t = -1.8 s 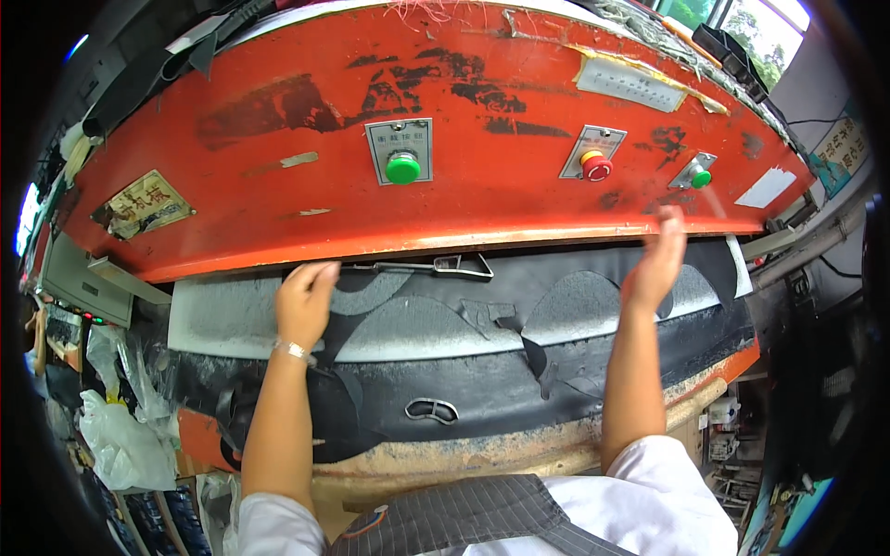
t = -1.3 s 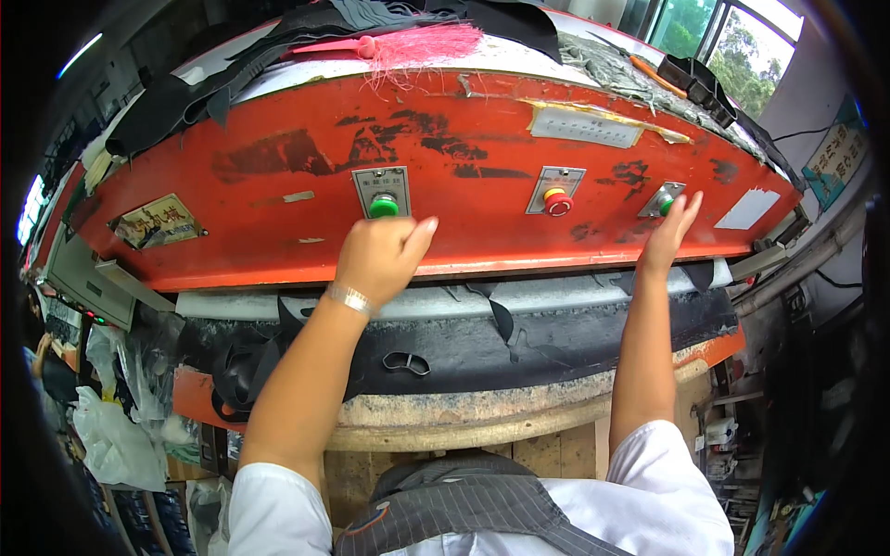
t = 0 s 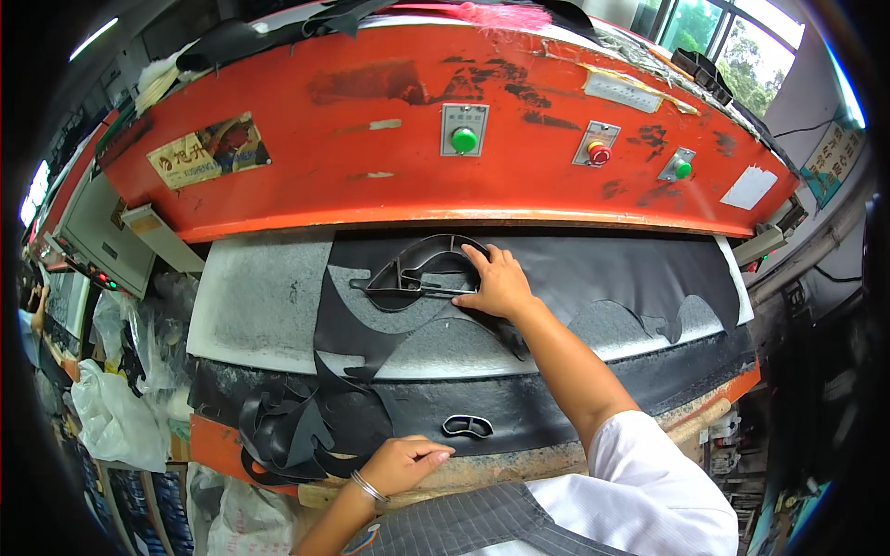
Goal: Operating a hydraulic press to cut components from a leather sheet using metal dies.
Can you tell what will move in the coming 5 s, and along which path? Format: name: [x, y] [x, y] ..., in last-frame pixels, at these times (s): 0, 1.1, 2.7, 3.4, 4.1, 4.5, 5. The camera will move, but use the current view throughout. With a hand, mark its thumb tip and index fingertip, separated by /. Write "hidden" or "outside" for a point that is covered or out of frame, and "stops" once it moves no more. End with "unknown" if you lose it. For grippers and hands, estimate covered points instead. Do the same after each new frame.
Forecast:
large arched metal cutting die: [428, 274] [650, 318] [540, 260] [557, 264] hidden hidden [558, 269]
left hand: [444, 455]/[449, 449] [608, 359]/[623, 363] [498, 294]/[497, 280] [468, 252]/[465, 257] [565, 440]/[548, 446] [560, 441]/[548, 448] [570, 410]/[568, 406]
right hand: [462, 299]/[471, 245] [631, 414]/[633, 386] [567, 292]/[580, 272] [664, 234]/[680, 213] [600, 453]/[588, 415] [584, 455]/[574, 432] [552, 307]/[547, 266]

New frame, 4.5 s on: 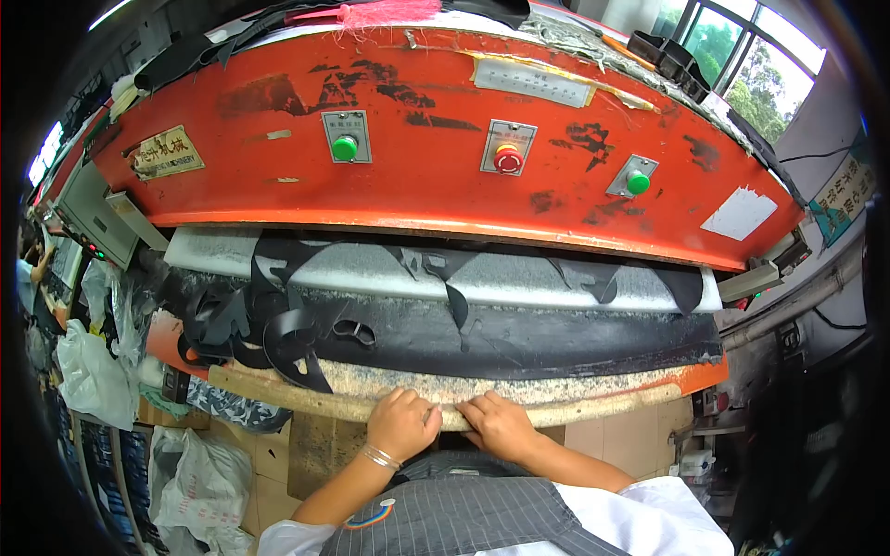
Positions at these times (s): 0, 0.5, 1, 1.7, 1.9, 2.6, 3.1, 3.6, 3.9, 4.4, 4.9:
large arched metal cutting die: hidden [469, 247] [458, 273] [637, 382] [618, 396] [511, 243] [508, 227] [513, 228] stops
left hand: [437, 408]/[426, 412] [457, 383]/[460, 380] [416, 299]/[445, 294] [606, 370]/[614, 364] [577, 367]/[581, 366] [399, 271]/[390, 250] [442, 243]/[439, 234] stops
right hand: [468, 433]/[459, 405] [469, 284]/[469, 246] [462, 327]/[465, 292] [647, 378]/[651, 369] [632, 365]/[628, 356] [546, 241]/[552, 246] [542, 241]/[552, 234] [549, 263]/[562, 236] stops

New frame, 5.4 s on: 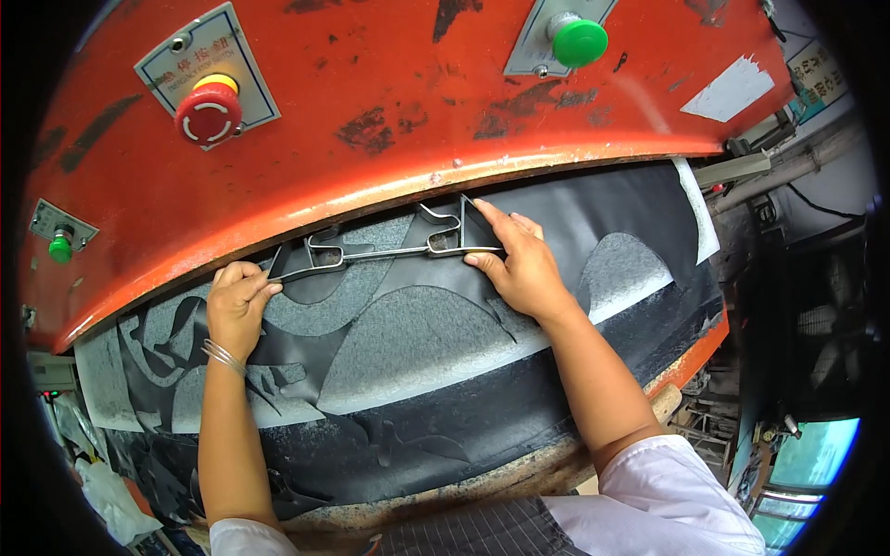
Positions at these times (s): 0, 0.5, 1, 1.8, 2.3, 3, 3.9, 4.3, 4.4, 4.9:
large arched metal cutting die: [382, 243] [408, 238] hidden hidden [377, 249] [647, 399] [592, 219] [571, 207] [564, 207] [573, 211]
left hand: [276, 290]/[269, 277] [236, 304]/[226, 288] [83, 310]/[97, 343] [402, 512]/[396, 504] [383, 454]/[412, 453] [604, 481]/[595, 413] [474, 389]/[428, 369] [501, 264]/[495, 249] [497, 266]/[492, 252] [504, 269]/[501, 260]
right hand: [469, 258]/[480, 202] [514, 220]/[545, 168] [569, 54]/outside [451, 512]/[431, 488] [377, 275]/[378, 262] [557, 516]/[581, 450] [589, 275]/[566, 258] [585, 257]/[575, 222] [587, 254]/[591, 210] [589, 260]/[603, 227]

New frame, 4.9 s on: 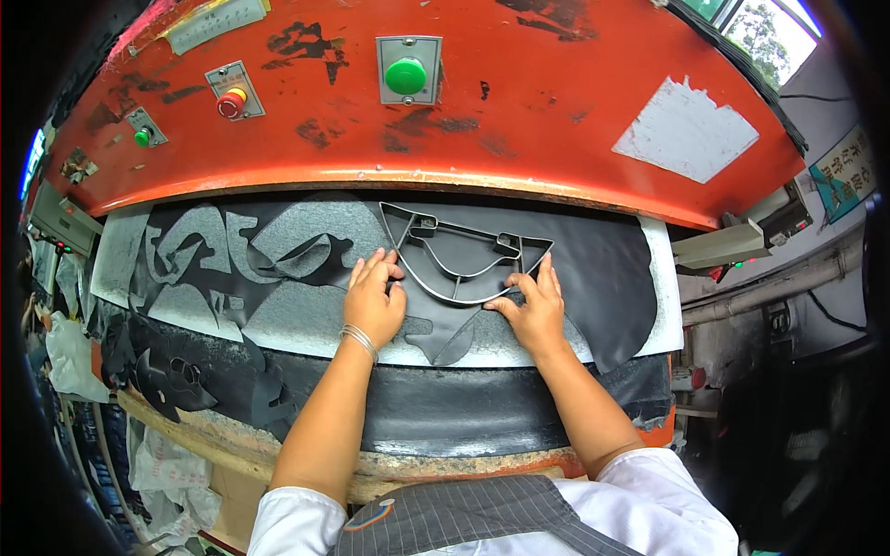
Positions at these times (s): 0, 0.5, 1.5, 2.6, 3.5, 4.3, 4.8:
large arched metal cutting die: [463, 253] [445, 287] hidden [433, 393] [509, 367] [525, 238] [537, 231]
left hand: [396, 284]/[396, 277] [239, 259]/[227, 241] [389, 465]/[385, 447] [352, 394]/[399, 373] [310, 388]/[307, 386] [416, 252]/[414, 240] [409, 250]/[411, 239]
right hand: [484, 306]/[511, 281] [460, 315]/[495, 264] [437, 461]/[434, 435] [409, 461]/[403, 416] [556, 309]/[566, 302] [559, 240]/[570, 241] [564, 289]/[580, 240]

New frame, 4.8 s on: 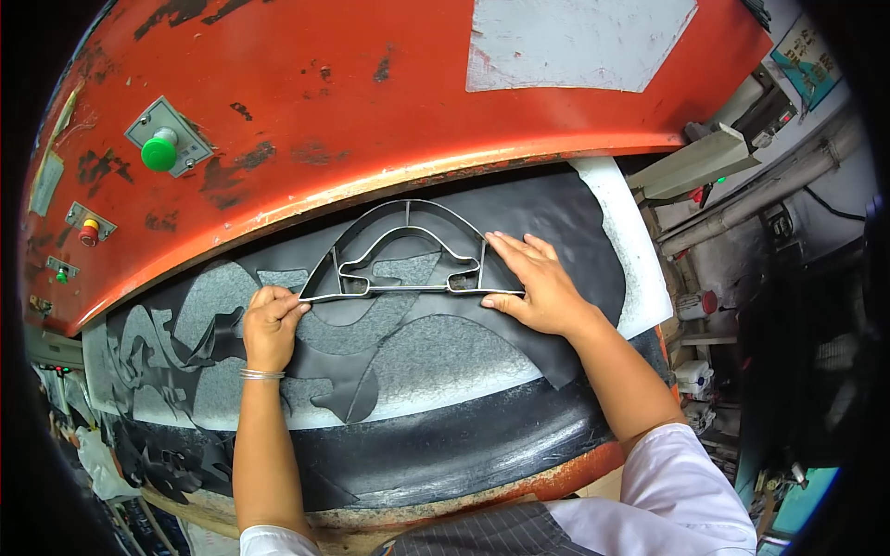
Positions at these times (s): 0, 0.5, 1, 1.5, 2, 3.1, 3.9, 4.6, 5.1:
large arched metal cutting die: [409, 256] [403, 263] [376, 304] hidden hidden [383, 253] [408, 376] [528, 287] [554, 262]
left hand: [304, 309]/[300, 297] [308, 312]/[303, 304] [162, 324]/[153, 311] [103, 357]/[91, 334] [349, 494]/[345, 489] [327, 384]/[334, 364] [411, 483]/[422, 403] [349, 417]/[299, 355] [514, 339]/[493, 310]
right hand: [486, 304]/[491, 236] [487, 304]/[491, 236] [394, 371]/[404, 295] [209, 347]/[220, 306] [394, 495]/[388, 484] [442, 309]/[428, 258] [450, 498]/[432, 432] [615, 319]/[605, 320] [589, 219]/[588, 219]

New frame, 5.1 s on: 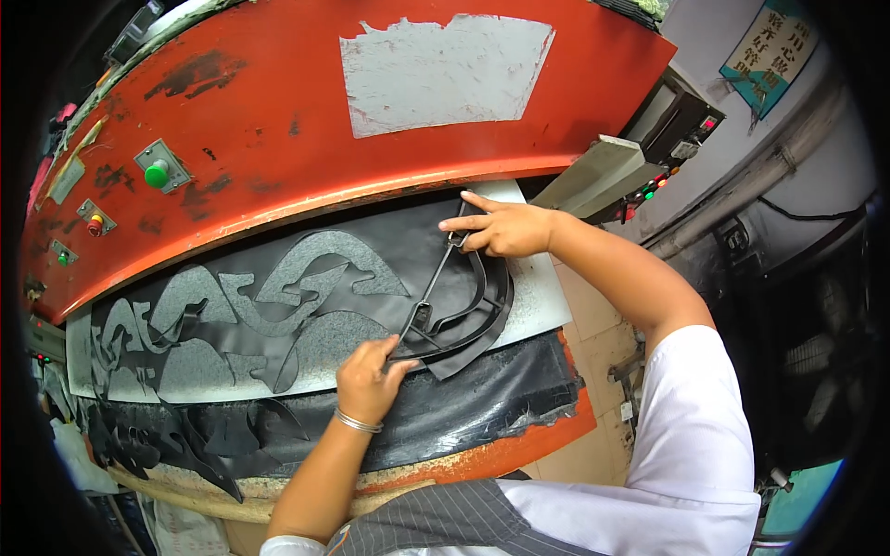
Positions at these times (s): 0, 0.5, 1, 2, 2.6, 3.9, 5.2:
large arched metal cutting die: [456, 295] [460, 281] [465, 274] [465, 274] [466, 268] [406, 302] [406, 302]
left hand: [414, 363]/[393, 338] [446, 356]/[425, 338] [369, 261]/[373, 260] [379, 238]/[375, 244] [445, 370]/[436, 340] [353, 389]/[312, 336] [73, 334]/[65, 322]
right hand: [494, 254]/[494, 254] [474, 234]/[474, 235] [500, 213]/[508, 210] [478, 205]/[491, 191] [478, 320]/[494, 290] [474, 320]/[500, 263] [145, 314]/[153, 296]

